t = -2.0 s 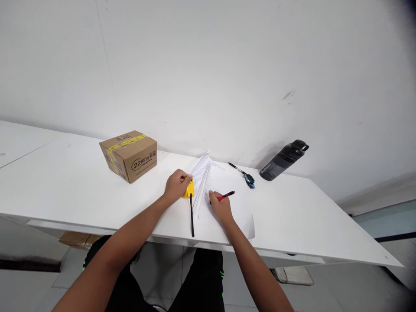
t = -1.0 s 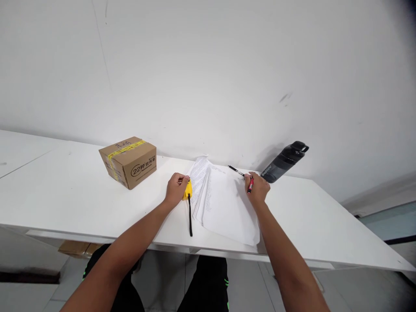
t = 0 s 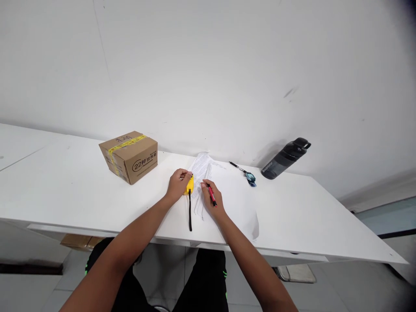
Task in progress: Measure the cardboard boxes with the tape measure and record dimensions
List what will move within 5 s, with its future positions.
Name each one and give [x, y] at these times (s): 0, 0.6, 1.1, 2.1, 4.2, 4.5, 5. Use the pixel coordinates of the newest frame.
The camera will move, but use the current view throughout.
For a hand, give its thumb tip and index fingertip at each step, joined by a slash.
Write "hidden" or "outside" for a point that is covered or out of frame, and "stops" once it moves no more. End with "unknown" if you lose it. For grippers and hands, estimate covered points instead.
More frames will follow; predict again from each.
small cardboard box with yellow tape: [129, 157] [129, 157] [129, 157] [129, 157] [153, 226] [162, 223] [163, 217]
yellow tape measure: [189, 185] [192, 186] [192, 189] [194, 188] [149, 178] [136, 176] [173, 192]
red and black pen: [211, 194] [206, 186] [211, 180] [230, 186] stops
left hand: [191, 173]/[190, 175] [195, 177]/[195, 179] [196, 179]/[196, 181] [198, 177]/[198, 181] [146, 207]/[138, 180] [142, 201]/[132, 183] [138, 199]/[138, 187]
right hand: [204, 186]/[202, 182] [212, 185]/[214, 178] [211, 185]/[213, 183] [222, 185]/[225, 183] [158, 196]/[156, 164] [147, 181]/[130, 166] [190, 198]/[170, 184]

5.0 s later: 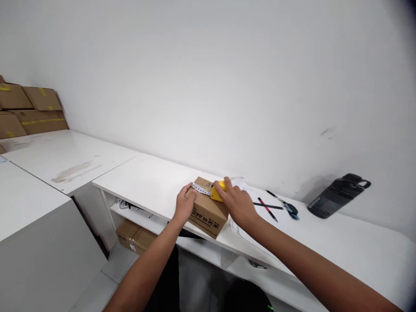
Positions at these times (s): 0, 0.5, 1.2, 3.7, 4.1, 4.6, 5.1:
yellow tape measure: [218, 191] [248, 204] [228, 188] [214, 181] [219, 202] [211, 217] [215, 230]
right hand: [232, 196]/[217, 184] [263, 214]/[246, 196] [229, 196]/[223, 184] [211, 185]/[216, 179] [215, 207]/[220, 198] [211, 222]/[219, 206] [215, 234]/[223, 216]

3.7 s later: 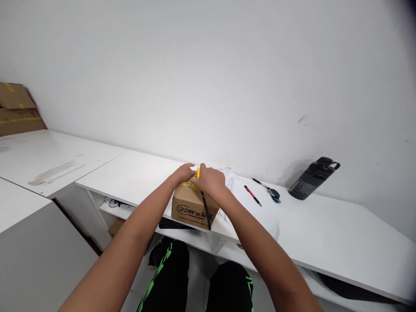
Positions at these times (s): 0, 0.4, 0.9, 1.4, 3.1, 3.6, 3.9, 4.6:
small cardboard box with yellow tape: hidden [190, 203] [191, 201] [193, 201] [180, 208] [176, 212] [179, 213] [184, 209]
yellow tape measure: [198, 173] [201, 193] [195, 208] [199, 220] [178, 171] [171, 174] [172, 176] [202, 189]
right hand: [195, 178]/[201, 172] [197, 198]/[203, 189] [193, 212]/[201, 197] [196, 224]/[205, 206] [174, 173]/[178, 165] [166, 179]/[170, 172] unknown

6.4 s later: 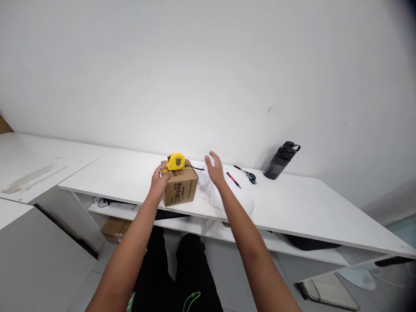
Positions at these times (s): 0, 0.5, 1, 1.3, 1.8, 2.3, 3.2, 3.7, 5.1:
small cardboard box with yellow tape: [180, 184] [184, 177] [188, 168] [188, 168] [185, 166] stops
red and black pen: [233, 179] [232, 174] [231, 190] [228, 188] [223, 185] [225, 187] stops
left hand: [172, 172]/[169, 166] [173, 167]/[168, 164] [180, 160]/[177, 157] [181, 160]/[178, 157] [213, 200]/[211, 190] [215, 196]/[214, 186] [216, 197]/[214, 186] unknown
right hand: [207, 160]/[209, 154] [236, 183]/[234, 180] [226, 179]/[219, 184] [217, 184]/[220, 192] stops

